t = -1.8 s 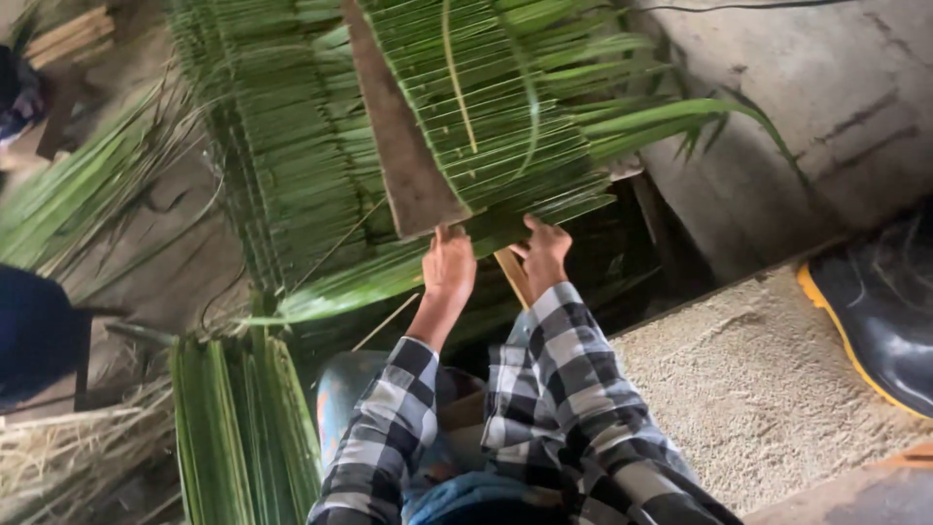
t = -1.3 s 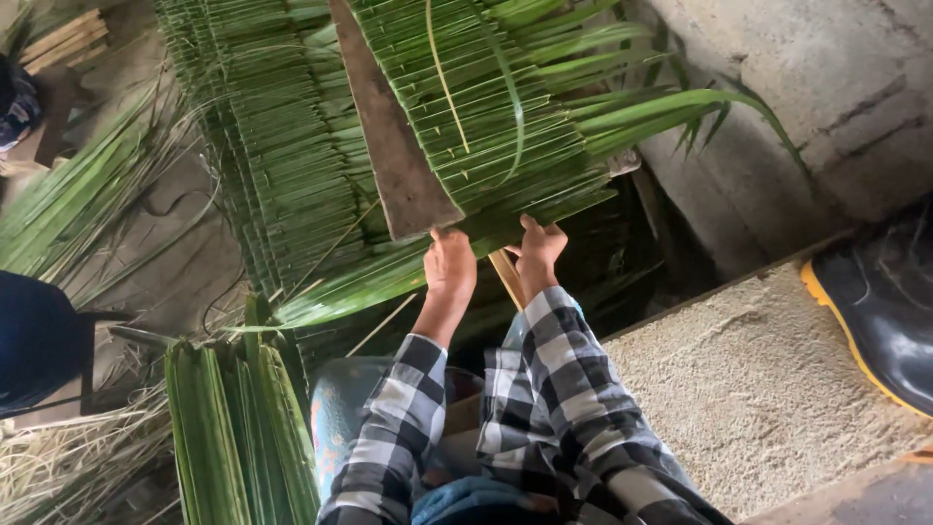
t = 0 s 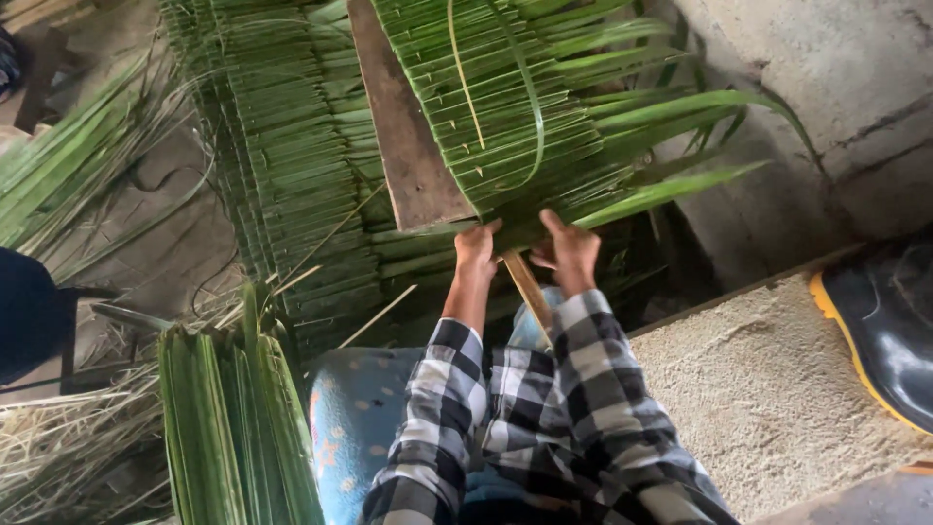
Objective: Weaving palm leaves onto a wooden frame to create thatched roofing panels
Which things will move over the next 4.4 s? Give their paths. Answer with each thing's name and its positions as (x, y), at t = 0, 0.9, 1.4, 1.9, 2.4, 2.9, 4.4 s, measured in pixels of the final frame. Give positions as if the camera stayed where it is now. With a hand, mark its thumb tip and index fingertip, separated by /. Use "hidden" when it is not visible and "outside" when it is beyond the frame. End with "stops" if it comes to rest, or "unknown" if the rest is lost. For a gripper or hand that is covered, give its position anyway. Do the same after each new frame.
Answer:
long green palm leaf: (561, 216) (554, 218) (578, 206) (567, 208) stops
thin stitching strip: (535, 109) (535, 109) (535, 109) (535, 109) (535, 109) (535, 109) (565, 233)
left hand: (501, 216)/(492, 224) (487, 207)/(485, 213) (470, 236)/(495, 231) (489, 202)/(492, 222) (488, 207)/(490, 221) (491, 210)/(490, 223) (489, 185)/(489, 188)
right hand: (539, 213)/(549, 239) (560, 201)/(567, 219) (567, 181)/(586, 202) (562, 190)/(577, 203) (548, 203)/(565, 207) (507, 207)/(513, 214) (507, 205)/(517, 198)

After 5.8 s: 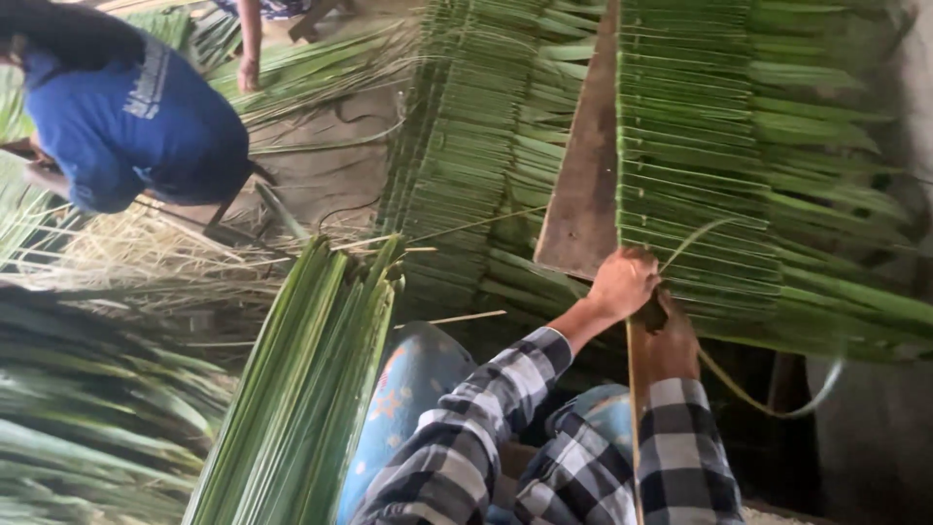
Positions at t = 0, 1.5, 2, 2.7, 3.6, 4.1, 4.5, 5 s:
palm thatch panel on bamboo slat: (700, 168) (691, 196) (690, 196) (683, 192) (679, 102) (691, 175) (677, 195) (683, 190)
long green palm leaf: (722, 316) (703, 320) (702, 320) (699, 311) (721, 309) (704, 322) stops
thin stitching strip: (795, 413) (771, 391) (771, 394) (761, 373) (705, 249) (682, 201) (679, 191) (674, 189)
left hand: (662, 276)/(654, 273) (616, 314)/(615, 311) (615, 309)/(616, 315) (615, 300)/(610, 295) (790, 107)/(806, 26) (657, 230)/(654, 229) (644, 240)/(643, 240) (609, 282)/(619, 279)
right hand: (651, 310)/(661, 284) (641, 298)/(651, 282) (634, 279)/(648, 289) (639, 321)/(643, 279) (669, 303)/(660, 299) (632, 320)/(646, 293) (635, 294)/(640, 306) (632, 295)/(641, 297)

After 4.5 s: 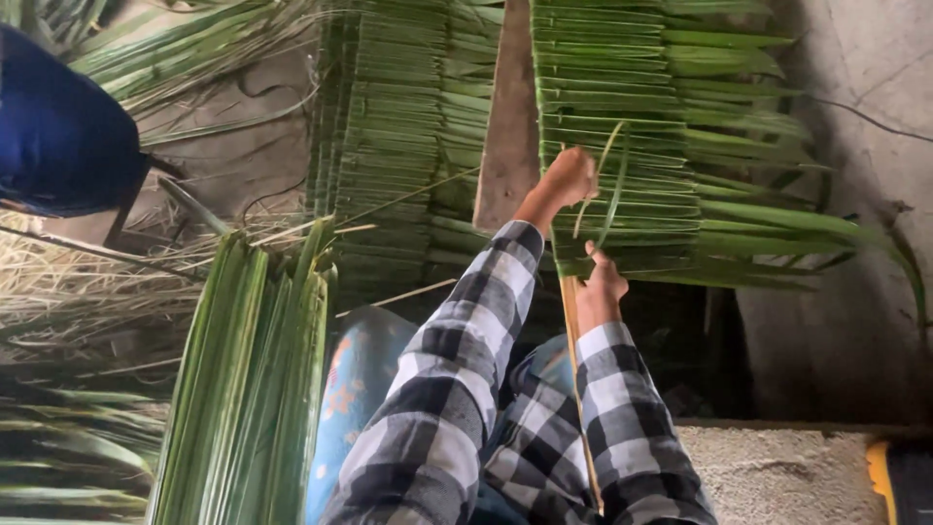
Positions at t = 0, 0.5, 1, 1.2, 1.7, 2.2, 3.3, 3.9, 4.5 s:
palm thatch panel on bamboo slat: (620, 134) (623, 125) (609, 115) (609, 117) (619, 124) (603, 123) (605, 140) stops
long green palm leaf: (649, 268) (650, 259) (632, 246) (636, 248) (644, 254) (636, 241) (651, 270) stops
thin stitching strip: (622, 131) (617, 128) (687, 360) (678, 299) (686, 298) (618, 161) stops
left hand: (592, 185)/(591, 185) (559, 230)/(570, 226) (672, 382)/(671, 372) (638, 333)/(651, 323) (642, 349)/(649, 344) (540, 354)/(534, 307) (382, 324)/(380, 314) (255, 383)/(252, 383) (262, 376)/(257, 375)
right hand: (588, 240)/(595, 251) (584, 241)/(594, 242) (580, 250)/(587, 234) (587, 225)/(590, 239) (600, 222)/(614, 244) (599, 250)/(614, 213) (742, 247)/(723, 251) (498, 361)/(477, 360) (367, 327)/(357, 324)

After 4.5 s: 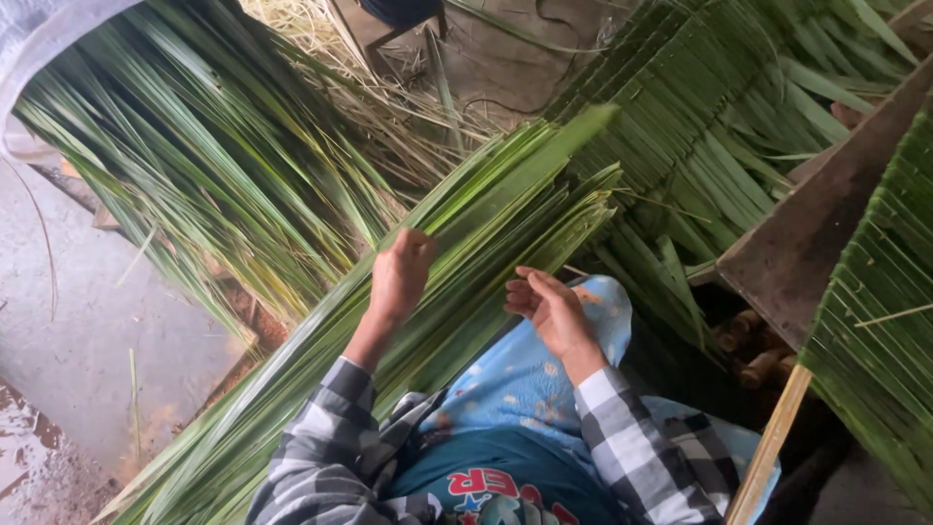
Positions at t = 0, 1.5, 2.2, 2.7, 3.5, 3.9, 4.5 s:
small bunch of palm leaves: (415, 251) (467, 299) (462, 307) (461, 303) (456, 301) (466, 296) (476, 296)
left hand: (434, 251)/(429, 247) (497, 313)/(494, 266) (470, 283)/(451, 275) (473, 275)/(453, 260) (452, 245)/(450, 237) (480, 254)/(486, 242) (515, 268)/(518, 253)
right hand: (534, 277)/(522, 267) (545, 278)/(554, 258) (546, 270)/(556, 246) (538, 259)/(548, 266) (545, 269)/(555, 280) (526, 270)/(535, 276) (532, 263)/(530, 263)

